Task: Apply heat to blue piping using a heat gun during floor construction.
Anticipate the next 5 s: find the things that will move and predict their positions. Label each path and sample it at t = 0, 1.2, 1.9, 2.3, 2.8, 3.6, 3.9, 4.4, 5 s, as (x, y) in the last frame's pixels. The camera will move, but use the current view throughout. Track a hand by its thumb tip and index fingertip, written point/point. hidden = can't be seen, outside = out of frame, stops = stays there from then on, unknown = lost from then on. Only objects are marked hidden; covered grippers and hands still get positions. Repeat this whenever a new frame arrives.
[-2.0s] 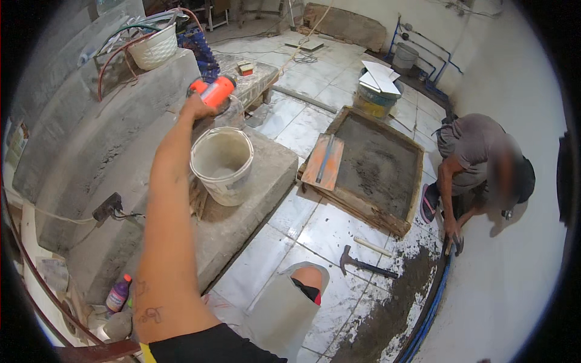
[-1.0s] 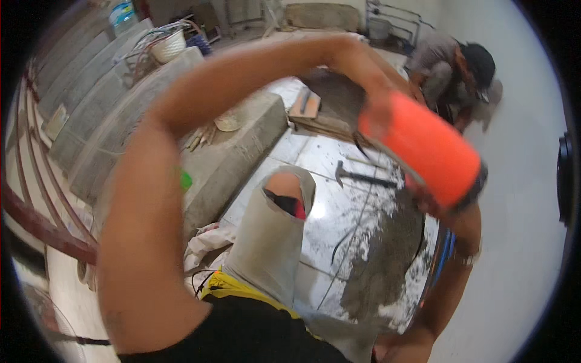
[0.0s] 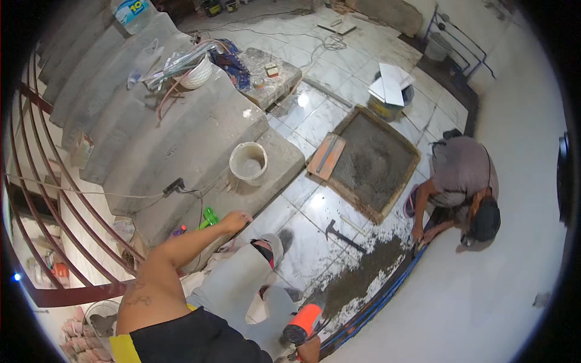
orange heat gun with black cord: (306, 321) (303, 301) (305, 301) (312, 351) (339, 324) (357, 314) (351, 316) (356, 312) (346, 342)
cream extension socket block: (271, 70) (263, 62) (315, 169) (301, 253) (302, 232) (315, 252) stops
left hand: (250, 223)/(254, 222) (279, 80)/(270, 85) (317, 173)/(314, 174) (305, 260)/(300, 257) (307, 245)/(293, 235) (338, 313)/(344, 308) (341, 319)/(348, 317) (340, 322)/(352, 316) (287, 326)/(289, 330)
right hand: (372, 270)/(367, 268) (294, 316)/(285, 317) (299, 312)/(312, 308) (291, 359)/(303, 357) (334, 330)/(339, 326) (346, 319)/(349, 314) (334, 329)/(342, 326) (317, 332)/(329, 331) (344, 342)/(350, 339)

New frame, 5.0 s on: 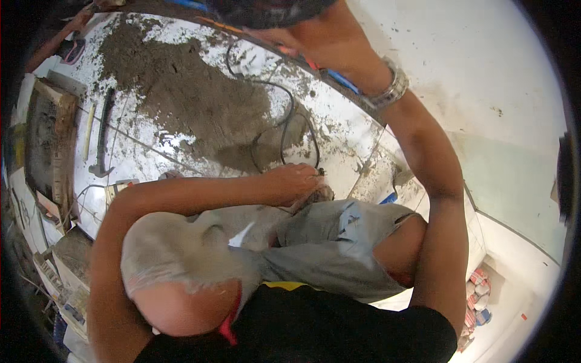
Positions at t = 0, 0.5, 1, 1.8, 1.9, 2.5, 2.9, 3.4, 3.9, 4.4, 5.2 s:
orange heat gun with black cord: (268, 11) (363, 24) (391, 20) (396, 26) (405, 27) outside (369, 45) (406, 80) (378, 39) (282, 97) (373, 72)
left hand: (303, 193)/(314, 184) (110, 167)/(128, 155) (106, 212)/(107, 213) (115, 210)/(115, 209) (121, 204)/(120, 201) (89, 148)/(81, 140) (227, 36)/(235, 27) (249, 40)/(255, 31) (251, 44)/(256, 29) (291, 85)/(287, 108) (263, 48)/(270, 43)
right hand: (268, 19)/(252, 5) (386, 73)/(375, 44) (399, 70)/(390, 49) (402, 78)/(394, 56) (407, 77)/(399, 55) (361, 42)/(345, 10) (376, 89)/(376, 75) (401, 128)/(410, 114) (373, 92)/(380, 89) (309, 133)/(327, 115) (370, 104)/(370, 80)

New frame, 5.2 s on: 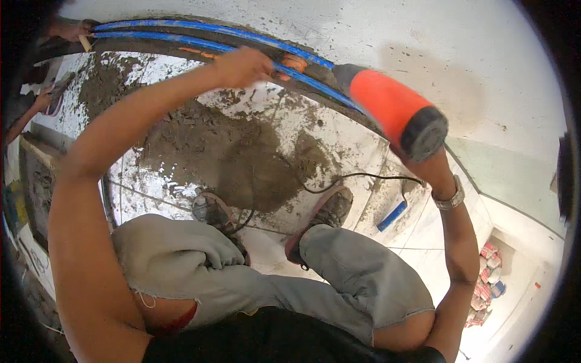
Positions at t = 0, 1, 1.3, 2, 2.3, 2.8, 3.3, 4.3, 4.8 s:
orange heat gun with black cord: (392, 109) (405, 86) (371, 57) (354, 47) (352, 45) (351, 47) (355, 49) (356, 53) (359, 54)
left hand: (268, 81)/(273, 72) (231, 80)/(245, 51) (232, 82)/(246, 51) (233, 83)/(245, 50) (233, 83)/(244, 52) (234, 82)/(239, 57) stops
right hand: (389, 143)/(390, 120) (407, 112)/(410, 103) (376, 90)/(374, 80) (359, 74)/(358, 65) (355, 71)/(355, 63) (355, 73)/(357, 69) (357, 76)/(358, 64) (358, 81)/(362, 73) (356, 78)/(359, 70)

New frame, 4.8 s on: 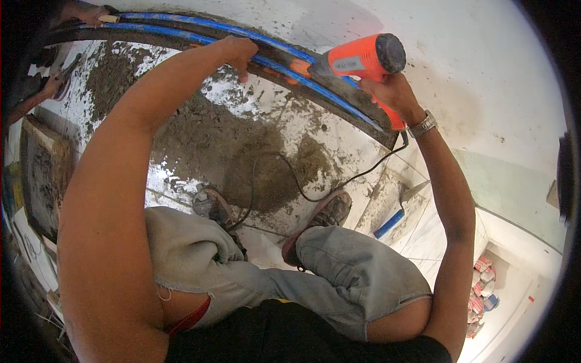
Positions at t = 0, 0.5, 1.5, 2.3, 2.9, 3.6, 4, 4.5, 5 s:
orange heat gun with black cord: (361, 59) (359, 59) (356, 48) (345, 48) (344, 43) (354, 46) (351, 42) (361, 54) (360, 53)
left hand: (236, 82)/(243, 57) (248, 82)/(257, 61) (223, 71)/(229, 50) stops
right hand: (358, 82)/(361, 75) (365, 81)/(363, 64) (356, 74)/(357, 66) (347, 76)/(350, 67) (345, 71)/(347, 61) (357, 71)/(359, 64) (354, 69)/(356, 61) (363, 78)/(365, 70) (361, 78)/(364, 70)

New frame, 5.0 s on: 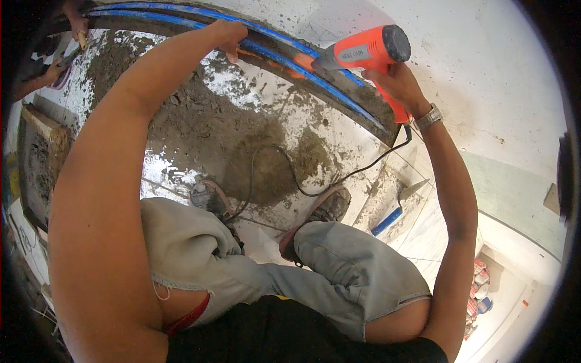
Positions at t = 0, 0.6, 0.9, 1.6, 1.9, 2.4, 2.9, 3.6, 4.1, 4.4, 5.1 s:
orange heat gun with black cord: (366, 51) (346, 37) (359, 43) (357, 40) (360, 41) (350, 34) (357, 39) (352, 38) (343, 31) (365, 46) (355, 43)
right hand: (367, 75)/(369, 67) (348, 61)/(349, 49) (360, 67)/(361, 57) (358, 66)/(360, 55) (361, 65)/(362, 58) (352, 60)/(353, 49) (357, 64)/(358, 55) (355, 63)/(357, 52) (347, 56)/(351, 48) (365, 70)/(368, 62) (357, 69)/(359, 57)

